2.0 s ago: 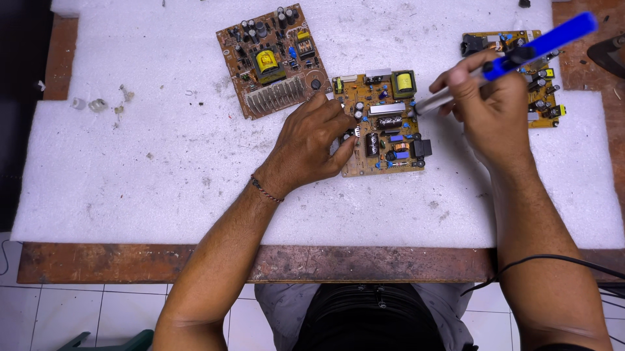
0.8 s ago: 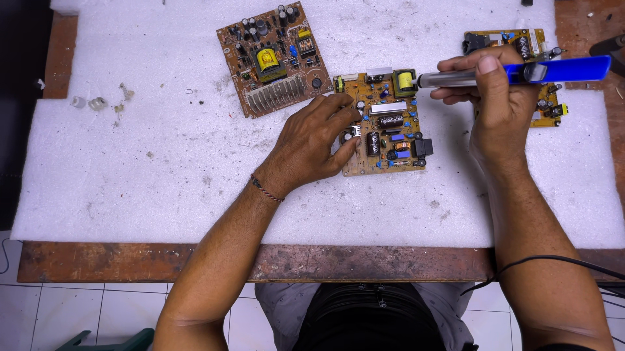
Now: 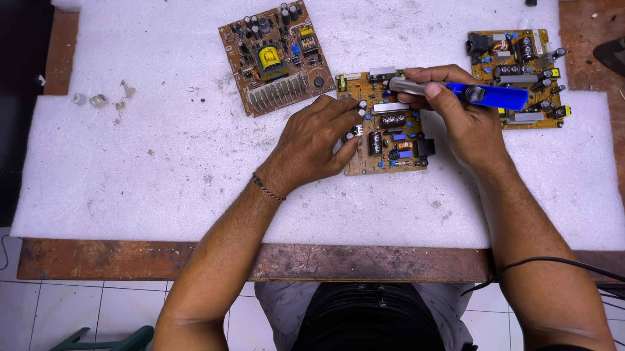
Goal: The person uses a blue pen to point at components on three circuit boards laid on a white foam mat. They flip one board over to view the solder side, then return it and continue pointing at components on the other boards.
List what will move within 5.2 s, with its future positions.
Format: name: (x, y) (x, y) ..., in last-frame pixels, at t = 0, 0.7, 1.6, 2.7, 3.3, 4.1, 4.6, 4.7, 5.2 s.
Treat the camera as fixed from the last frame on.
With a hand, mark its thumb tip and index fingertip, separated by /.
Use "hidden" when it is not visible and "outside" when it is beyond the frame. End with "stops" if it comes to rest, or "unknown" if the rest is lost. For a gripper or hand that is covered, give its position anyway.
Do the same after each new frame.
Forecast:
blue and silver pen-like desoldering pump: (456, 92) (455, 94) (484, 88) (472, 94) (459, 102) (457, 106) (474, 98) (476, 96) (469, 77)
left hand: (357, 138)/(360, 119) (358, 138)/(362, 118) (359, 139)/(360, 119) (361, 138)/(344, 100) stops
right hand: (428, 85)/(413, 78) (428, 86)/(412, 81) (482, 64)/(448, 67) (451, 77)/(437, 69) (435, 82)/(421, 86) (440, 87)/(422, 90) (462, 72)/(437, 81) (464, 68)/(437, 77) (456, 79)/(460, 68)

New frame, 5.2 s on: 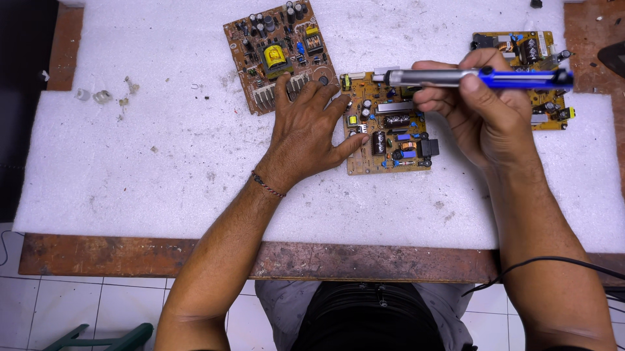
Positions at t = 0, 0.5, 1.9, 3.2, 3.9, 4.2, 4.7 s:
blue and silver pen-like desoldering pump: (475, 78) (512, 64) (532, 83) (487, 72) stops
right hand: (461, 80)/(465, 69) (600, 50)/(499, 48) (582, 58)/(514, 71) (466, 71)/(459, 63) (454, 78)/(444, 87) (450, 87)/(444, 99) (463, 74)/(440, 97)

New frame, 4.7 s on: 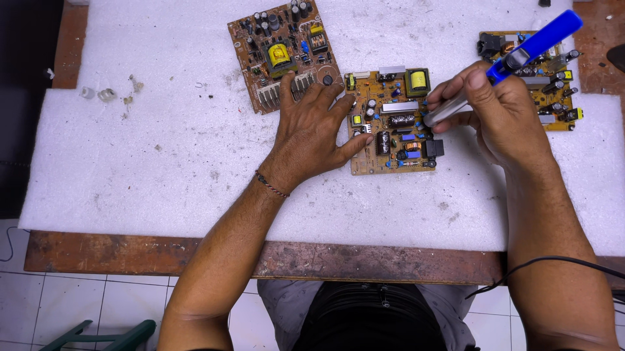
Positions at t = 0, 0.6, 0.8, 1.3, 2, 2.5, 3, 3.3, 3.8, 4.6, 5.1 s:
blue and silver pen-like desoldering pump: (496, 74) (506, 72) (506, 73) (500, 73) (500, 71) (506, 71) (504, 69) (506, 68) (499, 73) (438, 127) (423, 143)
left hand: (370, 137)/(352, 98) (371, 137)/(354, 98) (370, 137)/(355, 97) (373, 139)/(353, 100) (371, 143)/(354, 100) (371, 141)/(354, 100) (370, 141)/(354, 99) (370, 141)/(355, 97) (370, 140)/(356, 96) (311, 99)/(302, 64) (305, 98)/(301, 76)
right hand: (471, 74)/(446, 96) (485, 68)/(457, 88) (482, 71)/(459, 88) (477, 65)/(453, 92) (474, 65)/(452, 93) (486, 64)/(458, 87) (487, 61)/(458, 86) (483, 64)/(461, 87) (478, 66)/(456, 86) (409, 121)/(405, 106) (403, 129)/(397, 120)

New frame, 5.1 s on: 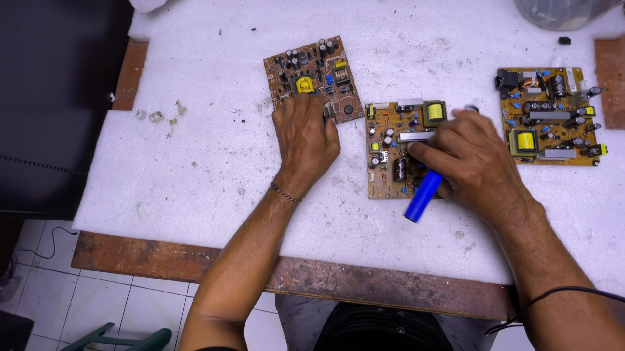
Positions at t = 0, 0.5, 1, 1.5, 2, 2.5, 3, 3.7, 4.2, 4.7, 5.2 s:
blue and silver pen-like desoldering pump: (436, 172) (441, 170) (440, 168) (432, 160) (431, 158) (431, 156) (431, 157) (431, 156) (432, 156) (448, 172) (442, 171)
brown circuit board with finned heatsink and green underside: (312, 83) (311, 77) (307, 57) (288, 60) (286, 66) (257, 66) (258, 73) stops
left hand: (327, 125)/(324, 106) (327, 118)/(320, 100) (292, 98)/(282, 77) (264, 102)/(261, 82) (258, 104)/(260, 86) (233, 99)/(235, 92) (232, 102)/(206, 80) (298, 121)/(308, 111) (317, 111)/(319, 116) (389, 149)/(384, 149) (400, 161)/(400, 161)
right hand: (417, 157)/(411, 148) (419, 160)/(413, 150) (423, 156)/(422, 149) (435, 164)/(418, 129) (428, 164)/(416, 129) (429, 164)/(416, 130) (430, 166)/(416, 130) (431, 167)/(416, 130) (432, 165)/(418, 129) (414, 154)/(420, 147) (407, 159)/(408, 164)

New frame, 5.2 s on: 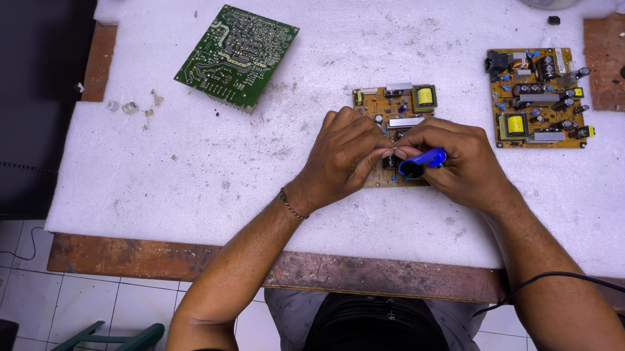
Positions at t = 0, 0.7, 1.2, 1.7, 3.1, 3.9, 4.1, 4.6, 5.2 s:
blue and silver pen-like desoldering pump: (435, 158) (436, 154) (439, 155) (434, 159) (424, 166) (454, 133) (419, 170) (415, 173) (406, 180)
left hand: (391, 149)/(391, 149) (392, 149)/(391, 151) (395, 155)/(393, 154) (393, 150)/(390, 155) (385, 158)/(383, 160) (377, 133)/(379, 128) (383, 138)/(385, 136) (382, 144)/(386, 145) (381, 155)/(378, 161)
right hand: (398, 146)/(399, 152) (402, 150)/(401, 152) (402, 150)/(401, 148) (398, 151)/(399, 151) (396, 153)/(403, 153) (431, 107)/(437, 114) (385, 150)/(396, 140) (386, 146)/(391, 144) (396, 142)/(393, 153)

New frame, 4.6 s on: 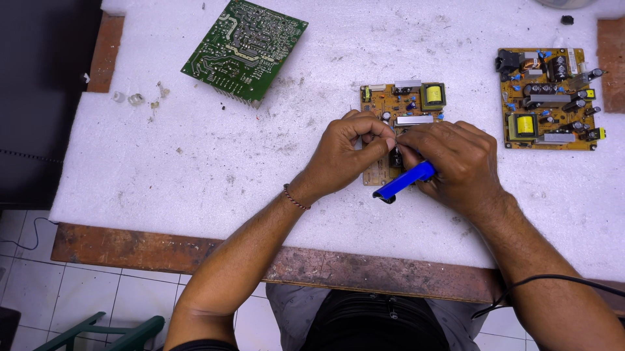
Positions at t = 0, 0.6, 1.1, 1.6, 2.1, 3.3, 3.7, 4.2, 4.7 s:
blue and silver pen-like desoldering pump: (423, 171) (414, 178) (436, 173) (420, 179) (518, 108) (490, 113) (490, 114) (491, 115) (499, 130)
brown circuit board with finned heatsink and green underside: (245, 50) (245, 50) (245, 50) (245, 50) (245, 50) (245, 45) (241, 42) (238, 26) (336, 33)
left hand: (390, 140)/(394, 142) (389, 151)/(386, 158) (398, 150)/(398, 144) (395, 152)/(391, 158) (343, 114)/(343, 124) (265, 94)/(254, 52) (252, 82)/(238, 35) (243, 58)/(234, 30) (297, 71)/(304, 57)
right hand: (394, 143)/(399, 141) (405, 139)/(402, 150) (415, 137)/(418, 146) (393, 153)/(405, 157) (512, 87)/(513, 86) (480, 99)/(483, 88) (477, 94)/(482, 90) (481, 93)/(486, 91) (469, 96)/(489, 79)

